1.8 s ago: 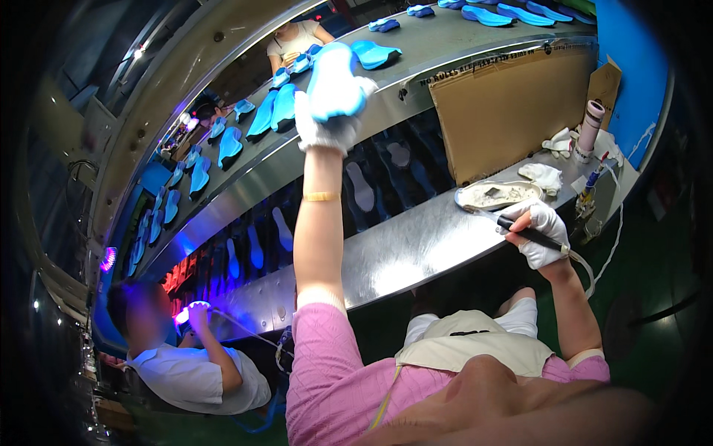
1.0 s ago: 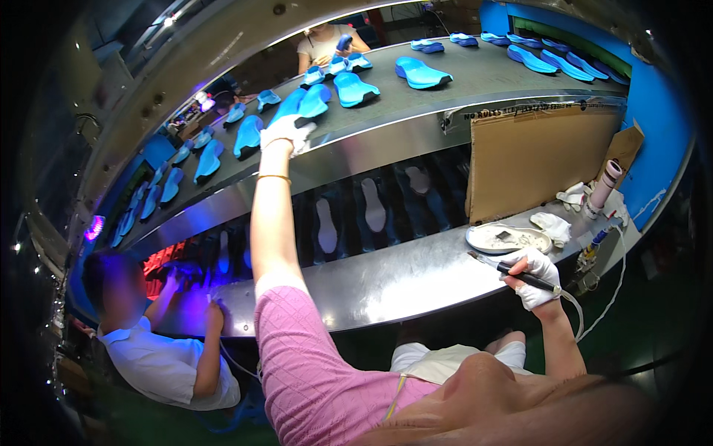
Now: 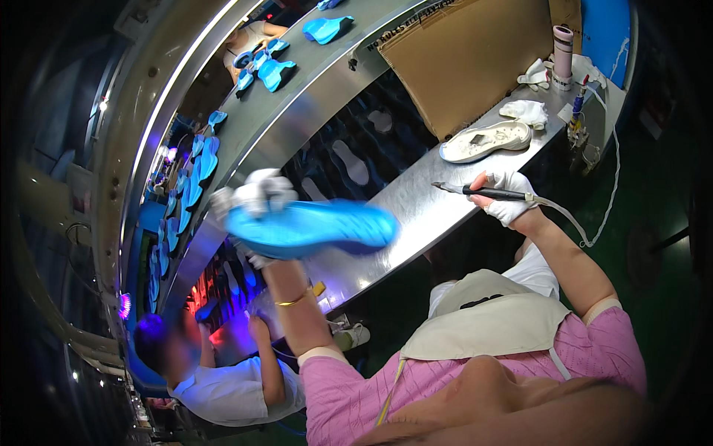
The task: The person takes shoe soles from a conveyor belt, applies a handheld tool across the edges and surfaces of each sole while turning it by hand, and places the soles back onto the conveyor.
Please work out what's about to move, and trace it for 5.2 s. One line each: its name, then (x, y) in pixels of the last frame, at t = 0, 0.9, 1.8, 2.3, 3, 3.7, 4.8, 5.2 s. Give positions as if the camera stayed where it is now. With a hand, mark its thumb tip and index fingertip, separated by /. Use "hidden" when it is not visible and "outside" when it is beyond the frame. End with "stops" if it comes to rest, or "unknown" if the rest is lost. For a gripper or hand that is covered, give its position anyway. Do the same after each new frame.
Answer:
black brush applicator with hose: (486, 193) (461, 205) (484, 240) (464, 251) (471, 222) (470, 226) (480, 197) (464, 226)
blue shoe sole: (312, 226) (452, 241) (443, 246) (409, 213) (383, 190) (431, 188) (418, 220) (443, 224)
left hand: (222, 207)/(250, 203) (406, 225)/(433, 202) (404, 238)/(447, 225) (375, 224)/(414, 188) (349, 222)/(400, 168) (423, 162)/(431, 168) (389, 201)/(420, 193) (411, 210)/(444, 199)
right hand: (473, 203)/(472, 193) (444, 211)/(448, 202) (467, 247)/(469, 239) (453, 260)/(452, 250) (461, 231)/(459, 225) (463, 240)/(459, 238) (466, 205)/(471, 195) (452, 224)/(455, 215)

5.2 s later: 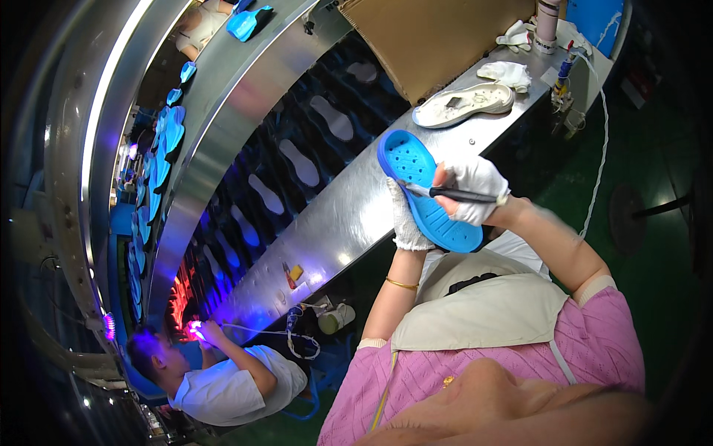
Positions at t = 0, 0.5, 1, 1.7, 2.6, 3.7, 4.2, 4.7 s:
black brush applicator with hose: (451, 194) (442, 208) (451, 191) (447, 213) (445, 213) (462, 177) (440, 189) (454, 139)
blue shoe sole: (426, 192) (400, 179) (396, 161) (368, 148) (394, 141) (412, 153) (404, 161) (416, 185)
left hand: (389, 179)/(424, 164) (363, 177)/(391, 156) (361, 189)/(391, 157) (335, 183)/(368, 143) (350, 143)/(398, 132) (371, 150)/(412, 146) (366, 176)/(398, 157) (367, 196)/(428, 175)
right hand: (438, 192)/(441, 182) (437, 216)/(432, 208) (438, 200)/(441, 190) (435, 224)/(435, 219) (438, 226)/(436, 220) (445, 192)/(449, 186) (428, 195)/(430, 189) (445, 150)/(448, 142)

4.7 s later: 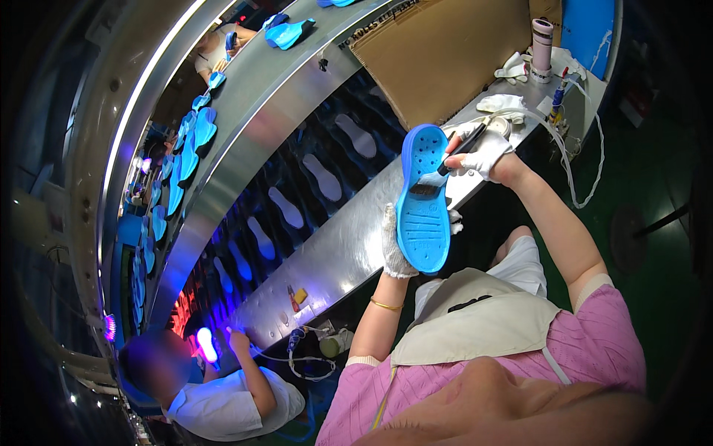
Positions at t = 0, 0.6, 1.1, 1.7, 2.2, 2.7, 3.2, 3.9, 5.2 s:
black brush applicator with hose: (457, 154) (458, 180) (485, 172) (475, 175) (467, 173) (472, 181) (485, 198) (424, 223) (441, 255)
blue shoe sole: (423, 201) (405, 200) (326, 149) (244, 79) stops
blue shoe sole: (205, 127) (205, 127) (205, 127) (205, 127) (194, 145) (196, 170) (405, 277) (429, 243) (380, 221)
left hand: (380, 205)/(435, 189) (368, 210)/(409, 190) (275, 164)/(332, 130) (246, 96)/(231, 84) (206, 161)/(197, 157) (161, 207)/(158, 195) (353, 222)/(389, 222) (374, 227)/(406, 203) (350, 234)/(393, 197)
right hand: (449, 163)/(452, 157) (444, 197)/(446, 187) (468, 186)/(473, 176) (461, 188)/(468, 174) (457, 184)/(457, 171) (459, 193)/(461, 182) (468, 206)/(471, 196) (415, 227)/(414, 217) (428, 259)/(428, 251)

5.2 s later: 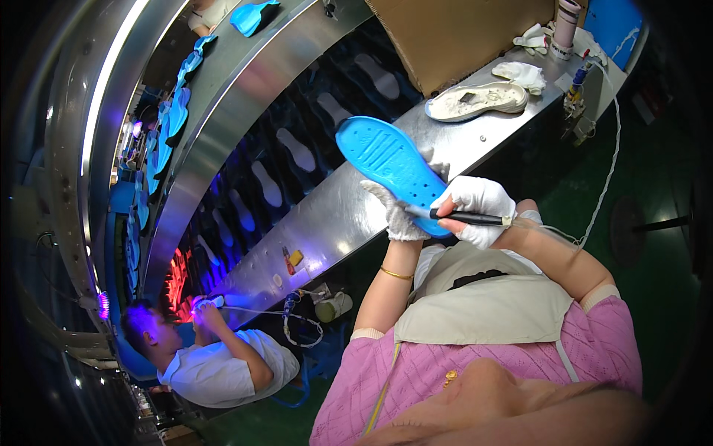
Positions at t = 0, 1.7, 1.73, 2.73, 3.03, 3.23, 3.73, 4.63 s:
black brush applicator with hose: (461, 216) (464, 178) (467, 178) (477, 148) (475, 172) (460, 200) (468, 177) (460, 193)
blue shoe sole: (394, 175) (418, 151) (418, 153) (437, 187) (438, 187) (425, 178) (407, 167) (380, 136)
left hand: (360, 188)/(408, 150) (411, 120)/(424, 130) (411, 121)/(425, 131) (407, 180)/(440, 163) (394, 172)/(431, 158) (387, 166)/(420, 152) (365, 165)/(393, 143) (346, 164)/(381, 130)
right hand: (447, 220)/(448, 212) (457, 193)/(456, 191) (458, 194)/(458, 193) (460, 155)/(464, 149) (453, 180)/(452, 164) (447, 201)/(442, 185) (453, 190)/(449, 170) (447, 205)/(447, 198)

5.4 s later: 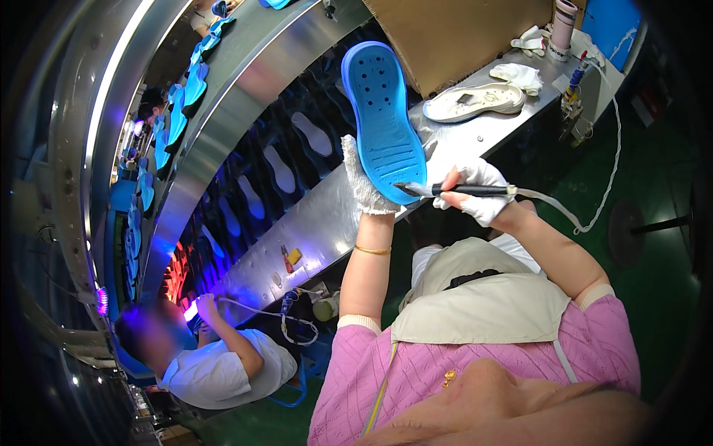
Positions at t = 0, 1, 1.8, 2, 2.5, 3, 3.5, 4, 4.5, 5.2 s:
black brush applicator with hose: (457, 190) (458, 176) (479, 133) (488, 104) (473, 126) (503, 122) (488, 123) (482, 131) (481, 144) (472, 184)
blue shoe sole: (383, 123) (437, 143) (437, 147) (433, 153) (410, 142) (269, 39) (239, 32) stops
blue shoe sole: (195, 85) (195, 85) (195, 85) (195, 85) (195, 85) (195, 85) (195, 85) (186, 103) (167, 131) (409, 236)
left hand: (343, 141)/(386, 115) (404, 117)/(429, 125) (401, 132)/(445, 137) (396, 139)/(446, 143) (369, 139)/(409, 131) (213, 62)/(260, 24) (220, 55)/(196, 49) (190, 125)/(183, 123) (115, 171)/(135, 145) (360, 199)/(416, 182)
right hand: (445, 204)/(444, 198) (451, 201)/(451, 192) (467, 144)/(467, 138) (473, 115)/(474, 109) (462, 135)/(459, 129) (475, 132)/(478, 120) (471, 135)/(474, 123) (468, 144)/(469, 130) (468, 153)/(470, 139) (454, 192)/(459, 184)

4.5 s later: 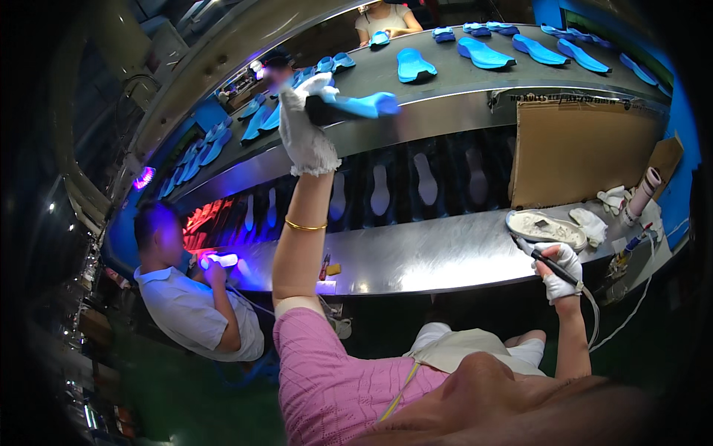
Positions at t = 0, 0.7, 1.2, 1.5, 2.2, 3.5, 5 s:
black brush applicator with hose: (548, 262) (529, 287) (509, 280) (505, 291) (518, 300) (518, 291) (537, 265)
blue shoe sole: (352, 105) (463, 302) (489, 296) (478, 292) (477, 274) (505, 238) (488, 275)
left hand: (291, 95)/(322, 92) (444, 255)/(489, 266) (458, 256)/(489, 255) (449, 250)/(486, 255) (449, 258)/(488, 260) (494, 220)/(518, 231) (467, 249)/(501, 258)
right hand: (537, 264)/(544, 255) (514, 286)/(520, 282) (496, 276)/(503, 267) (490, 296)/(493, 286) (502, 300)/(506, 296) (502, 302)/(507, 295) (522, 261)/(528, 259)

